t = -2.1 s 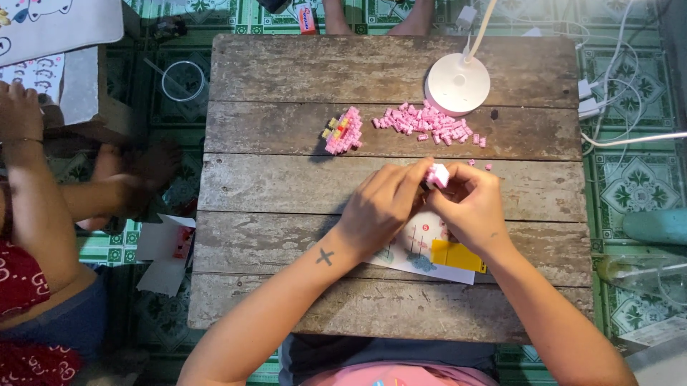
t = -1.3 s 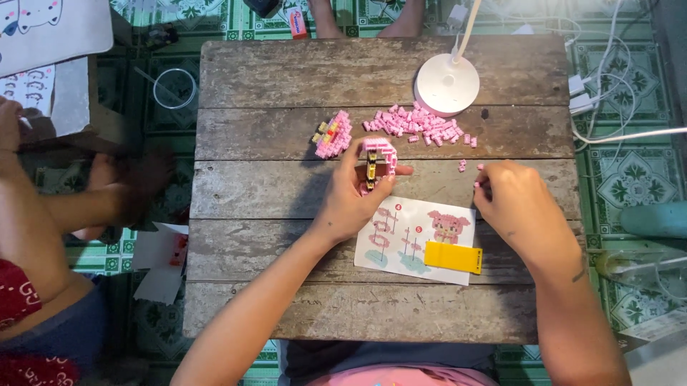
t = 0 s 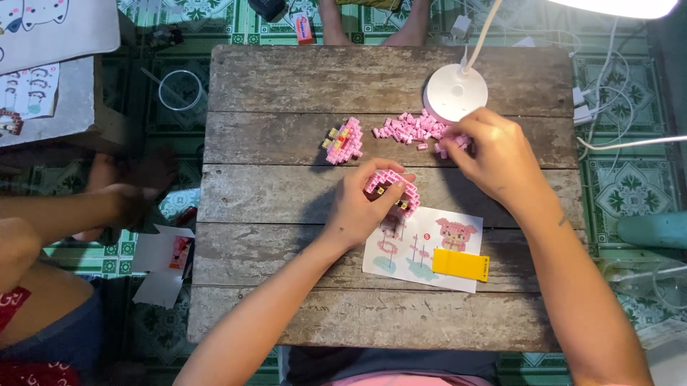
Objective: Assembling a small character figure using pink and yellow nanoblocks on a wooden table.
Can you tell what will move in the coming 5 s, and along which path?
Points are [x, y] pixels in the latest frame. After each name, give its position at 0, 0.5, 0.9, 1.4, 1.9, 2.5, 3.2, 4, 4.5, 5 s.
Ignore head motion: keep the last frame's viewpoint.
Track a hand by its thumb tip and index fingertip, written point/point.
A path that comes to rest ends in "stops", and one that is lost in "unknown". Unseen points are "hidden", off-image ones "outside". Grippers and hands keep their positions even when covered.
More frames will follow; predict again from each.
pink and black block head section: [393, 190] [397, 189] [404, 188] [410, 187] [408, 189] [408, 188] [415, 188] [416, 192] [429, 173] [438, 168]
pink and yellow block body section: [343, 142] [343, 142] [343, 142] [343, 142] [343, 142] [343, 142] [343, 142] [343, 142] [343, 142] [355, 148]
small yellow block piece: [333, 133] [333, 133] [333, 133] [333, 133] [333, 133] [333, 133] [333, 133] [333, 133] [333, 133] [355, 119]
left hand: [399, 182]/[402, 171] [396, 180]/[407, 169] [402, 184]/[415, 171] [408, 188]/[420, 171] [414, 192]/[422, 172] [413, 193]/[420, 173] [414, 196]/[414, 174] [422, 200]/[426, 173] [329, 148]/[340, 115] [371, 166]/[352, 129]
right hand: [447, 142]/[448, 134] [444, 130]/[441, 125] [433, 157]/[431, 146] [429, 185]/[429, 184] [424, 192]/[421, 186] [419, 195]/[419, 189] [430, 185]/[428, 172] [431, 189]/[425, 165] [437, 182]/[443, 149] [455, 168]/[444, 157]

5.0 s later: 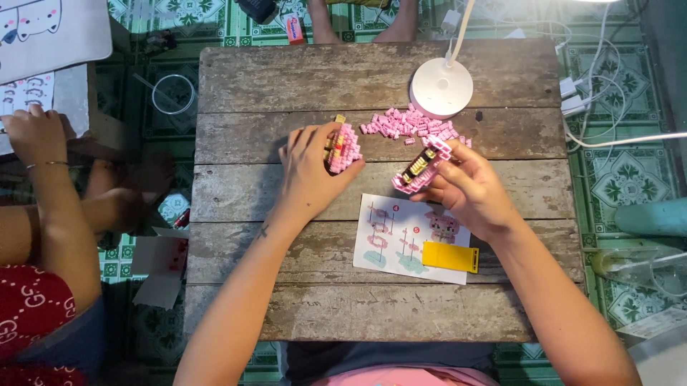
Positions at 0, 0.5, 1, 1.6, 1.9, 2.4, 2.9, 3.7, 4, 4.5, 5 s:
pink and black block head section: [422, 165] [427, 153] [407, 177] [398, 185] [398, 186] [398, 184] [402, 170] [401, 176] [403, 179] [403, 182] [409, 178]
pink and yellow block body section: [342, 148] [356, 156] [376, 184] [379, 185] [379, 186] [380, 185] [380, 179] [393, 197] [398, 200] stops
left hand: [358, 165]/[338, 129] [363, 183]/[355, 133] [396, 205]/[392, 151] [393, 196]/[392, 149] [394, 198]/[392, 152] [395, 200]/[393, 149] [385, 200]/[391, 137] [402, 209]/[389, 152] [381, 199]/[386, 161] [383, 202]/[388, 169] [401, 208]/[398, 165]
right hand: [438, 164]/[429, 153] [461, 158]/[431, 156] [405, 211]/[410, 186] [399, 217]/[402, 198] [399, 218]/[404, 199] [400, 212]/[406, 192] [412, 197]/[405, 168] [397, 210]/[410, 164] [403, 210]/[413, 166] [406, 211]/[414, 164] [406, 213]/[428, 162]

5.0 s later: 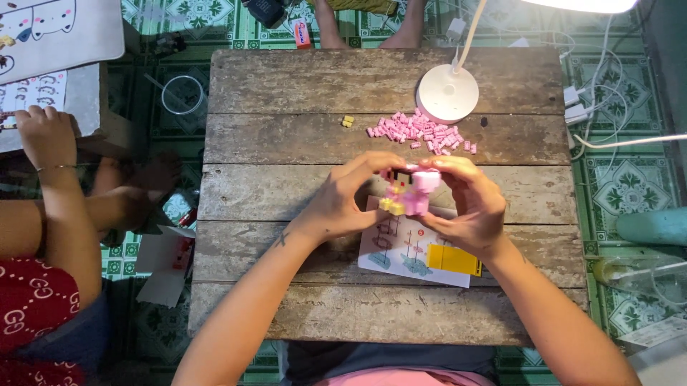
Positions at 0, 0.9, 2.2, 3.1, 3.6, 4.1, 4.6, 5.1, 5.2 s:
pink and black block head section: [414, 178] [404, 192] [412, 187] [401, 178] [367, 147] [308, 125] [303, 123] stops
pink and yellow block body section: [406, 200] [403, 211] [408, 207] [403, 198] [355, 165] [326, 153] [300, 143] stops
paper instruction sheet: [416, 242] [416, 242] [416, 242] [416, 242] [416, 242] [416, 242] [424, 251] [433, 251] [433, 251]
left hand: [406, 207]/[404, 165] [412, 226]/[409, 179] [405, 211]/[408, 178] [387, 186]/[395, 168] [369, 170]/[363, 158] [332, 144]/[308, 125] [413, 244]/[404, 238] [442, 190]/[450, 182] [444, 182]/[453, 180]
right hand: [411, 213]/[433, 163] [403, 218]/[418, 185] [410, 212]/[425, 172] [401, 205]/[412, 164] [439, 240]/[436, 221] [447, 289]/[446, 271] [448, 285]/[448, 276] [480, 194]/[479, 185] [476, 190]/[476, 177]

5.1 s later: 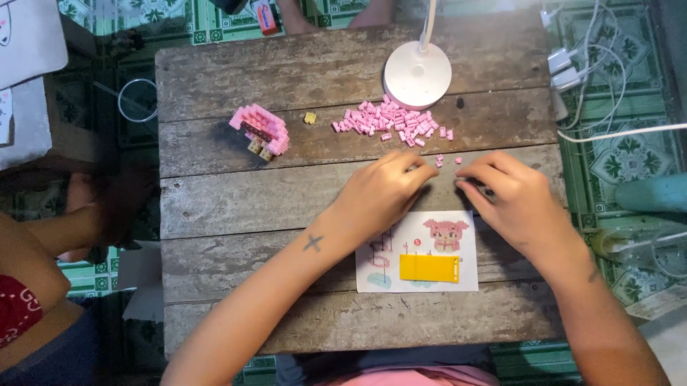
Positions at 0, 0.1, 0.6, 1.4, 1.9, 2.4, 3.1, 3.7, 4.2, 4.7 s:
tiny pink brick: [439, 164] [434, 166] [411, 173] [375, 184] [378, 184] [379, 185] hidden hidden [375, 188] [379, 192]
tiny pink brick: [458, 178] [456, 178] [442, 178] [386, 187] [379, 184] [379, 185] hidden hidden hidden hidden
tiny pink brick: [458, 161] [458, 161] [458, 161] [458, 161] [458, 161] [458, 161] [458, 161] [446, 170] [436, 178] [410, 190]
left hand: [421, 184]/[429, 175] [423, 174]/[433, 171] [408, 178]/[414, 172] [368, 181]/[376, 177] [373, 185]/[375, 182] [372, 186]/[376, 182] [372, 186]/[377, 183] [376, 188]/[380, 180] [367, 188]/[377, 179] [372, 193]/[370, 194]
right hand: [463, 185]/[461, 176] [459, 179]/[458, 165] [448, 183]/[444, 179] [398, 194]/[392, 191] [387, 186]/[389, 187] [387, 186]/[387, 187] [390, 188]/[387, 186] [457, 170]/[449, 157] [437, 183]/[444, 174] [422, 182]/[417, 181]

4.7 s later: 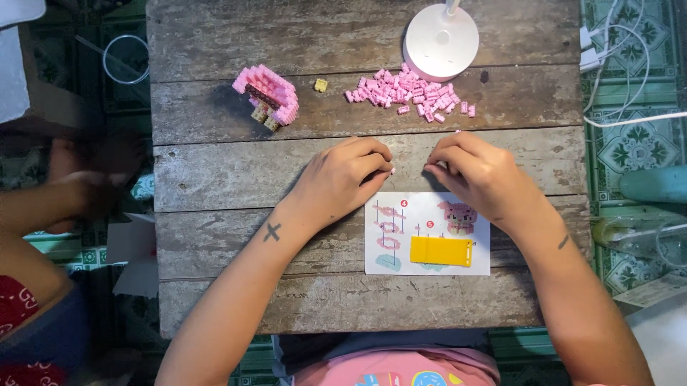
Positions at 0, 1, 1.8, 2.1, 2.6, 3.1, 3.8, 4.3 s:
tiny pink brick: [392, 170] [395, 174] [395, 174] [396, 173] [391, 170] [387, 156] [398, 149] [394, 152]
tiny pink brick: [425, 169] [405, 176] [399, 173] [398, 173] [394, 170] [390, 156] [400, 147] [397, 151]
small oblong pink brick: [403, 109] [403, 109] [403, 109] [403, 109] [398, 110] [406, 135] [402, 147] [396, 151]
left hand: [384, 172]/[381, 172] [387, 176]/[390, 172] [386, 176]/[389, 172] [387, 175]/[389, 173] [384, 170]/[388, 168] [384, 156]/[386, 149] [388, 156]/[393, 142] [387, 158]/[388, 147]
right hand: [438, 162]/[433, 161] [408, 180]/[408, 177] [405, 178]/[406, 175] [407, 176]/[406, 177] [410, 113]/[403, 111] [410, 136]/[397, 128] [406, 151]/[402, 139] [404, 156]/[401, 143]

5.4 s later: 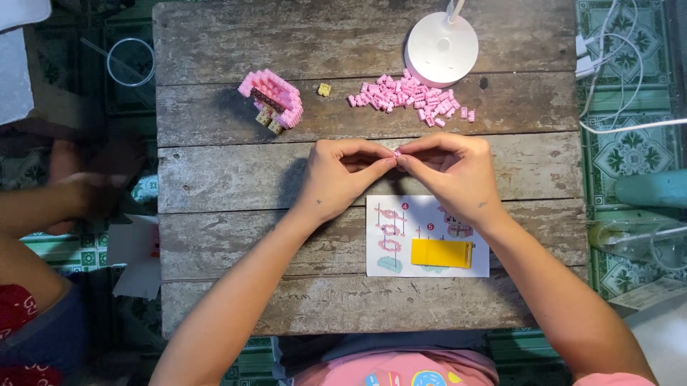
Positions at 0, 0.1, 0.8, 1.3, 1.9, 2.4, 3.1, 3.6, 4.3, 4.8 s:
tiny pink brick: [396, 154] [396, 155] [387, 169] [391, 173] stops
tiny pink brick: [398, 153] [398, 154] [392, 170] [396, 174] [398, 173] stops
tiny pink brick: [458, 138] [458, 138] [458, 138] [458, 138] [458, 138] [458, 138] [458, 138] [458, 138] [442, 130] hidden
small oblong pink brick: [398, 154] [398, 155] [391, 169] [395, 173] stops
small oblong pink brick: hidden hidden [375, 116] [375, 116] [375, 116] [375, 116] [375, 116] [375, 116] [375, 112] [374, 141]
left hand: [391, 163]/[392, 151] [391, 161]/[392, 148] [391, 176]/[386, 161] [380, 179]/[380, 175] [385, 174]/[386, 173] [387, 173]/[387, 172] [386, 175]/[387, 172] [391, 172]/[386, 174] [374, 134]/[374, 122] [370, 153]/[370, 147]
right hand: [401, 159]/[401, 148] [400, 158]/[400, 149] [402, 122]/[403, 119] [424, 176]/[419, 170] [426, 175]/[422, 171] [411, 173]/[412, 175] [409, 175]/[411, 174] [417, 172]/[414, 169] [449, 130]/[447, 127] [444, 140]/[443, 138]

